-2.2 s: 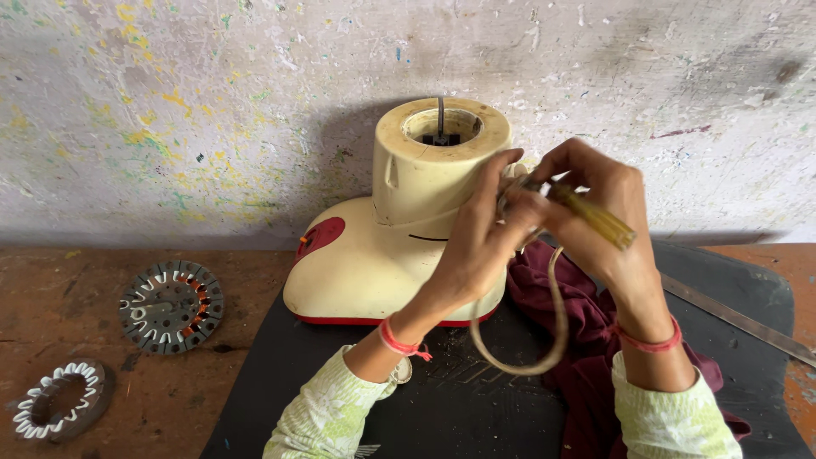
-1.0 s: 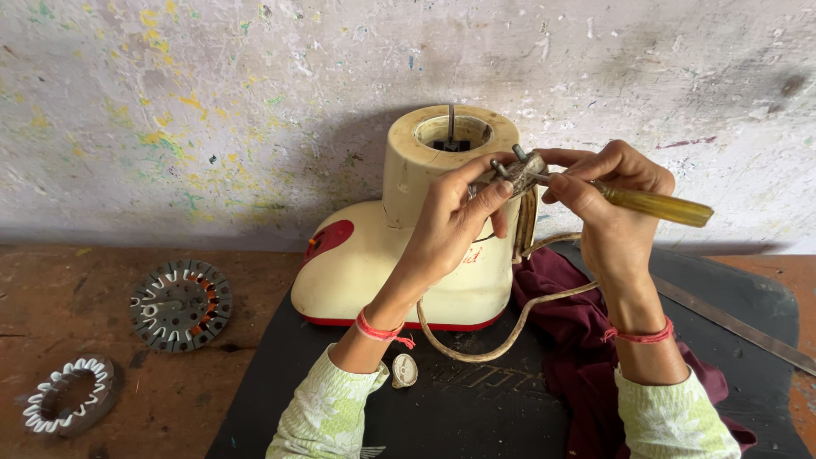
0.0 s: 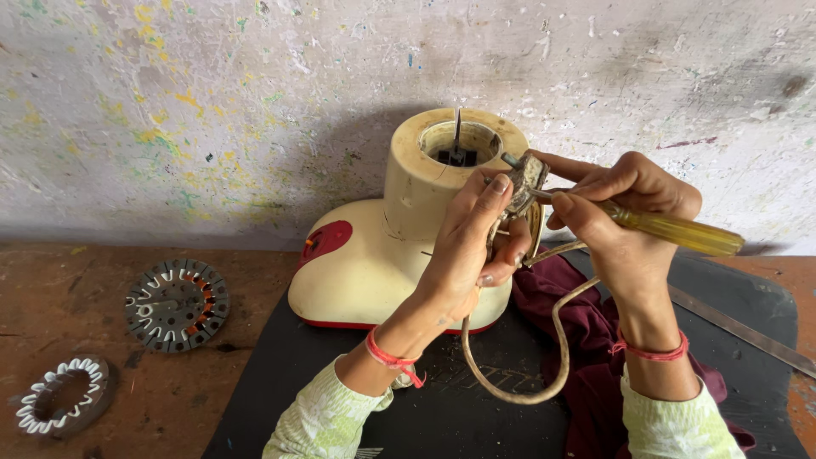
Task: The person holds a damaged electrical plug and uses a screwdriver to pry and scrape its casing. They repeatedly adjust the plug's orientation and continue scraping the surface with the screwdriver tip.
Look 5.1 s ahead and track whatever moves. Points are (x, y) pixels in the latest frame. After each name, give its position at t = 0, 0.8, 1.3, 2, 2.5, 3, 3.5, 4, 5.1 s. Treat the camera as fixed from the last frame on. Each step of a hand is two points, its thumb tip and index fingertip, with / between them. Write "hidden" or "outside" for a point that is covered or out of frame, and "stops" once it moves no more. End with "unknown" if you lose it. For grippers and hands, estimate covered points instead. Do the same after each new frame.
yellow-handled screwdriver: (635, 221) (606, 225) (636, 228) (616, 224) (618, 220) (617, 220) (618, 222) (623, 214) (617, 207)
left hand: (498, 178)/(522, 186) (493, 170)/(512, 174) (503, 185)/(519, 192) (496, 179)/(512, 193) (498, 177)/(511, 189) (497, 176)/(513, 187) (502, 182)/(510, 191) (503, 182)/(515, 184) (494, 179)/(513, 181)
right hand: (561, 188)/(576, 195) (538, 199)/(554, 204) (565, 188)/(577, 198) (544, 201)/(561, 206) (542, 198)/(557, 206) (541, 198)/(558, 205) (537, 206)/(556, 210) (549, 193)/(562, 200) (546, 192)/(562, 202)

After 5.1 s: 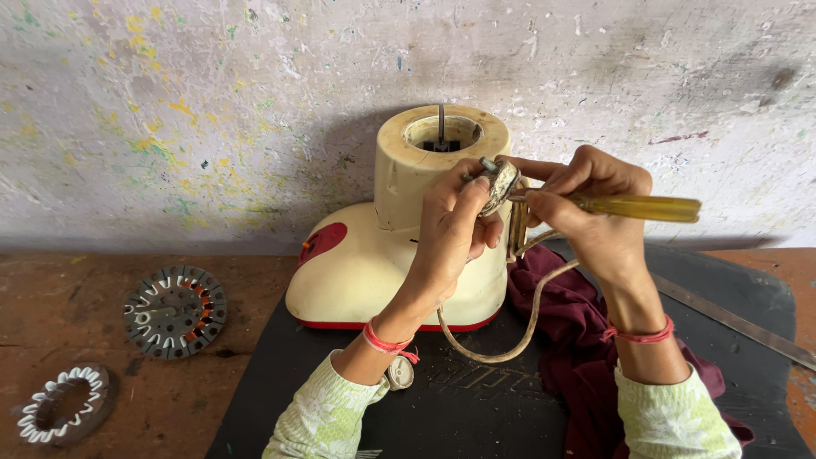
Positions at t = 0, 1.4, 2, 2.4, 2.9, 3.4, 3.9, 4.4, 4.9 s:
dirty electrical plug with cord: (498, 182) (478, 177) stops
yellow-handled screwdriver: (606, 205) (584, 224) (572, 235) (595, 215) (590, 214) (576, 231) (576, 228) (585, 219) (586, 220)
left hand: (483, 180)/(503, 181) (484, 183)/(491, 173) (481, 178)/(488, 168) (491, 188)/(493, 180) (474, 176)/(484, 174) (474, 178)/(480, 176) (471, 178)/(479, 177) (486, 186)/(491, 186) (482, 182)/(489, 179)
right hand: (536, 191)/(551, 201) (525, 190)/(539, 209) (514, 199)/(534, 209) (537, 172)/(553, 186) (526, 183)/(540, 195) (515, 192)/(533, 204) (511, 191)/(532, 202) (525, 178)/(543, 186) (526, 182)/(539, 192)

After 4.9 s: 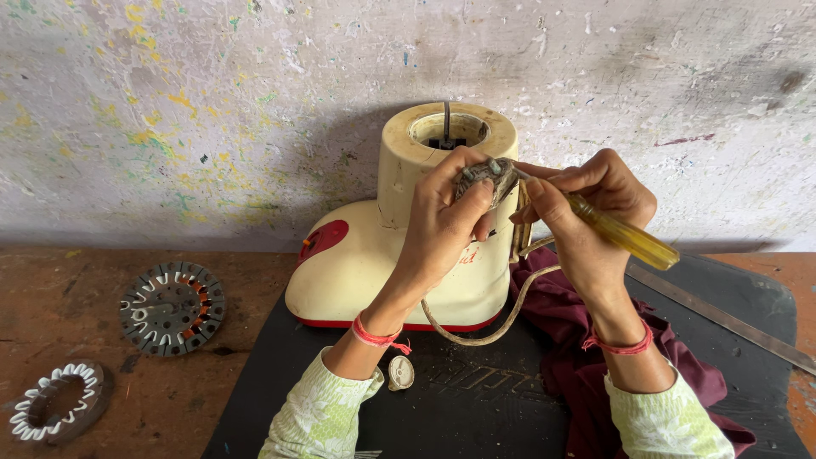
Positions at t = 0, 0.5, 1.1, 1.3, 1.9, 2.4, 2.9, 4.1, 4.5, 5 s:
yellow-handled screwdriver: (598, 221) (597, 224) (592, 228) (596, 229) (585, 231) (585, 226) (570, 238) (602, 202) (601, 214) (596, 217)
left hand: (492, 181)/(499, 178) (484, 179)/(492, 175) (483, 178)/(492, 172) (485, 178)/(491, 174) (482, 177)/(488, 174) (481, 177)/(489, 173) (476, 172)/(486, 168) (488, 183)/(496, 169) stops
right hand: (537, 181)/(550, 191) (533, 182)/(549, 198) (526, 192)/(544, 204) (530, 190)/(547, 203) (520, 197)/(539, 210) (521, 193)/(538, 203) (504, 205)/(524, 215) (546, 183)/(560, 175) (538, 183)/(554, 193) (537, 181)/(552, 197)

